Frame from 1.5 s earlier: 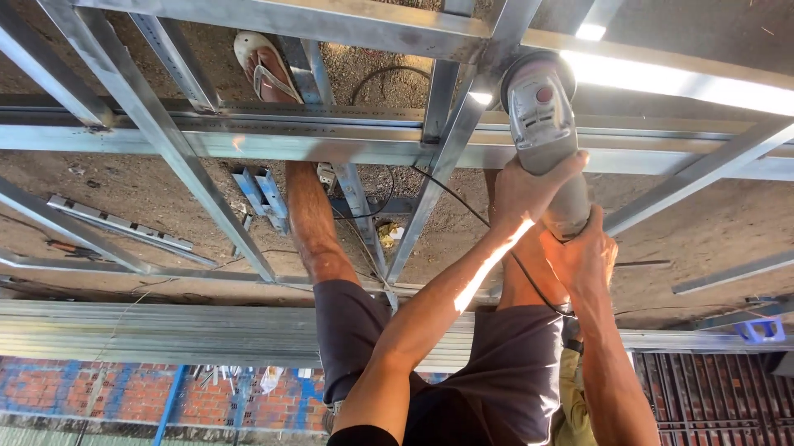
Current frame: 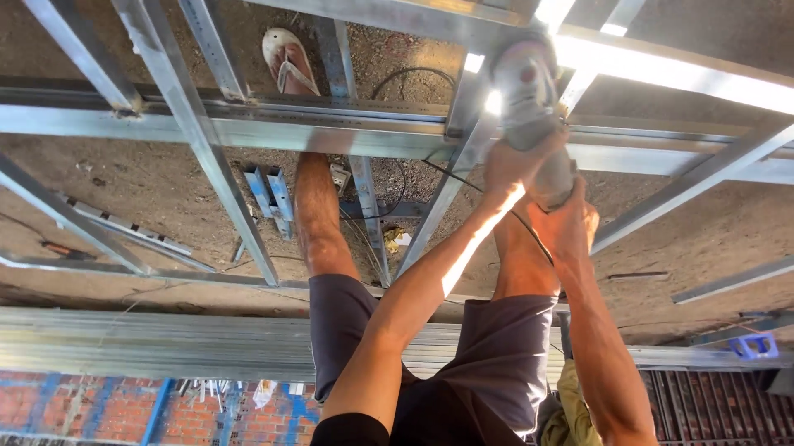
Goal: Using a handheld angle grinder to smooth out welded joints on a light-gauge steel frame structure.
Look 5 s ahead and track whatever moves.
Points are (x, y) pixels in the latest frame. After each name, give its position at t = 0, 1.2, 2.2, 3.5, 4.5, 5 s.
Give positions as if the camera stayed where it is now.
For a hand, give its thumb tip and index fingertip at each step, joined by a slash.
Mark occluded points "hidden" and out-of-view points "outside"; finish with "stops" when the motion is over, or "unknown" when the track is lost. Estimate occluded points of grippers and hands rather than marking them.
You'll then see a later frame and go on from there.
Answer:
grey and silver corded angle grinder: (533, 118) (488, 103) (616, 61) outside outside (600, 17)
left hand: (573, 138)/(537, 142) (533, 106)/(502, 103) (674, 75)/(637, 70) outside outside outside/(616, 55)
right hand: (536, 204)/(568, 177) (501, 184)/(527, 158) (628, 129)/(662, 86) outside (683, 35)/outside (644, 71)/(695, 11)

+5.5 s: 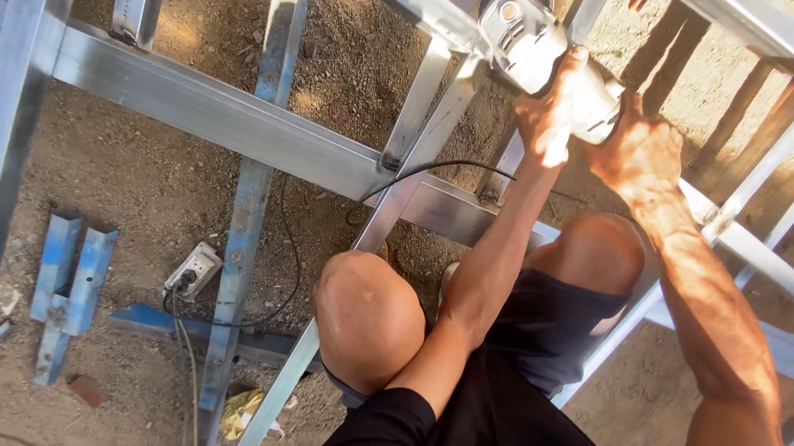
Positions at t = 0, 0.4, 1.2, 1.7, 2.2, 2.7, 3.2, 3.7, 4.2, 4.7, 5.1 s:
grey and silver corded angle grinder: (550, 69) (546, 80) (545, 85) (556, 85) (560, 80) (559, 69) (548, 69) (558, 90) (576, 90) (578, 90) (564, 95)
left hand: (574, 105)/(565, 88) (585, 131)/(572, 111) (571, 104)/(566, 111) (580, 109)/(582, 110) (588, 69)/(581, 87) (574, 60)/(595, 50) (581, 97)/(579, 90) (564, 89)/(561, 87) (590, 111)/(591, 110) (601, 112)/(598, 109) (595, 92)/(586, 97)
right hand: (580, 146)/(616, 100) (583, 151)/(617, 105) (589, 142)/(628, 96) (595, 137)/(644, 92) (605, 142)/(645, 87) (610, 134)/(650, 78) (597, 132)/(628, 81) (603, 149)/(636, 96) (615, 145)/(654, 106) stops

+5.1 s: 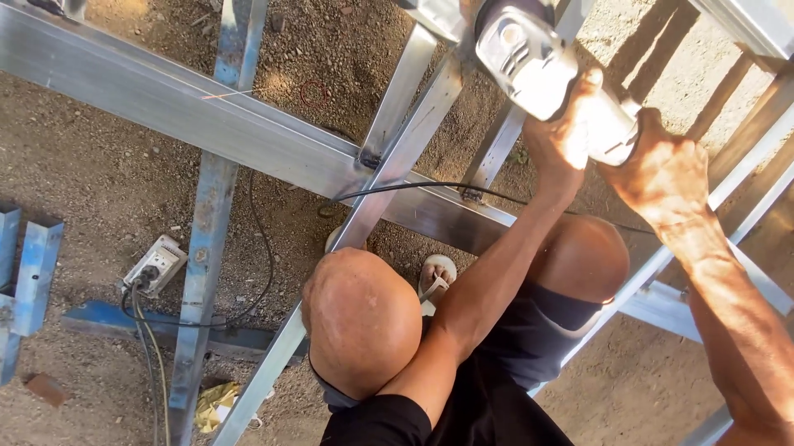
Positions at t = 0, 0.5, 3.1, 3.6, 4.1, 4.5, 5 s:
grey and silver corded angle grinder: (556, 87) (559, 91) (574, 75) (575, 71) (591, 72) (576, 86) (570, 83)
left hand: (589, 88)/(579, 89) (590, 104)/(584, 110) (580, 83)/(590, 93) (589, 95)/(593, 111) (585, 80)/(622, 69) (538, 88)/(614, 66) (607, 74)/(606, 79)
right hand: (605, 146)/(645, 105) (606, 149)/(648, 114) (610, 143)/(668, 101) (616, 141)/(670, 101) (610, 155)/(654, 124) (611, 161)/(649, 132) (604, 156)/(655, 116)

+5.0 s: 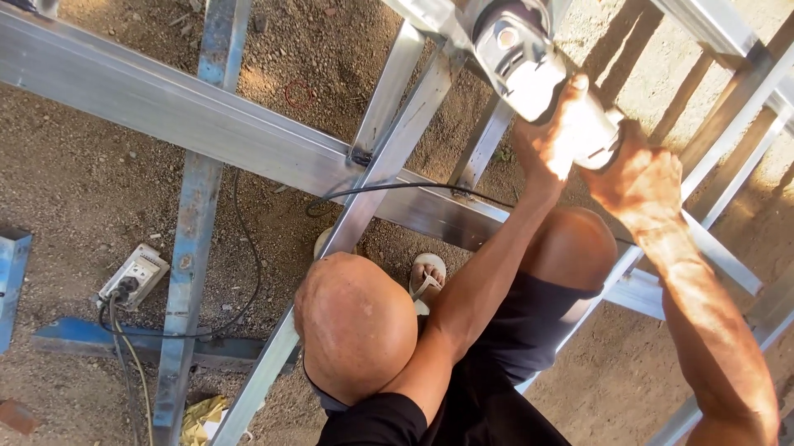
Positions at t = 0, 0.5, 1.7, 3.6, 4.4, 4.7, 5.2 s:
grey and silver corded angle grinder: (546, 89) (552, 84) (535, 90) (482, 111) (486, 109) (447, 151) (437, 331)
left hand: (578, 81)/(579, 85) (580, 104)/(570, 95) (570, 85)/(558, 84) (510, 116)/(500, 104) (547, 96)/(493, 117) (495, 147)/(438, 163) (618, 348)/(420, 353)
right hand: (580, 156)/(625, 118) (588, 152)/(636, 123) (573, 156)/(609, 118) (534, 169)/(554, 141) (506, 184)/(526, 164) (457, 231)/(470, 211) outside/(466, 374)

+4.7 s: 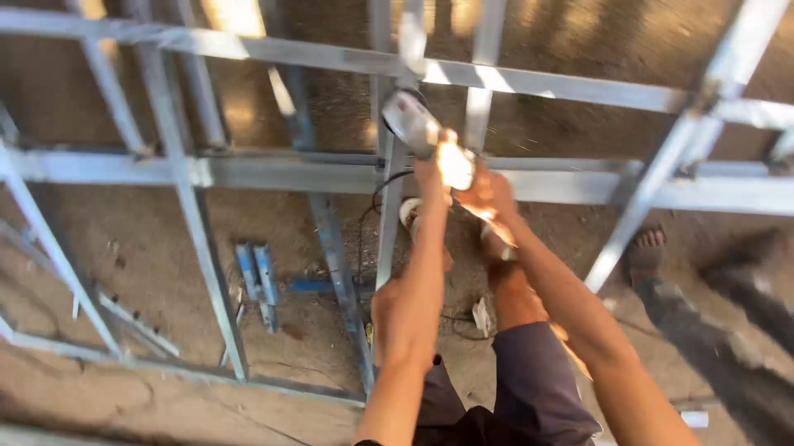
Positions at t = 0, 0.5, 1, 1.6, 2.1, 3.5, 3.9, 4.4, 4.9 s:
grey and silver corded angle grinder: (429, 140) (399, 267) outside outside outside outside outside outside outside
left hand: (452, 130)/(435, 145) (419, 267)/(391, 278) outside/(136, 439) outside outside outside outside outside outside
right hand: (450, 194)/(469, 171) (437, 329)/(455, 285) outside/(411, 383) (635, 297)/(644, 283) (320, 208)/(339, 167) outside outside outside outside

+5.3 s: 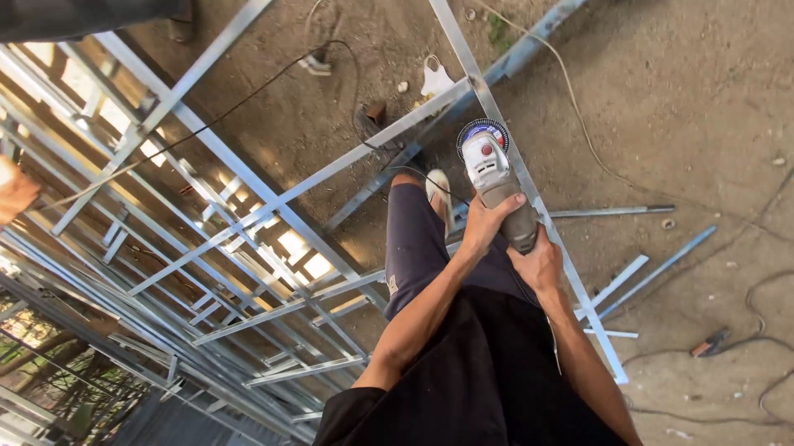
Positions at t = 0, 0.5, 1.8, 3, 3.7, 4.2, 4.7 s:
grey and silver corded angle grinder: (496, 183) (489, 148) (481, 130) (479, 132) (482, 127) (480, 126) (477, 121)
left hand: (529, 190)/(503, 182) (513, 138)/(493, 148) (497, 119)/(477, 132) (499, 119)/(480, 131) (500, 115)/(480, 127) (497, 114)/(479, 128) (495, 110)/(477, 125)
right hand: (512, 244)/(529, 227) (498, 195)/(514, 186) (483, 178)/(499, 170) (487, 178)/(502, 169) (489, 179)/(506, 170) (486, 176)/(500, 168) (483, 174)/(496, 166)

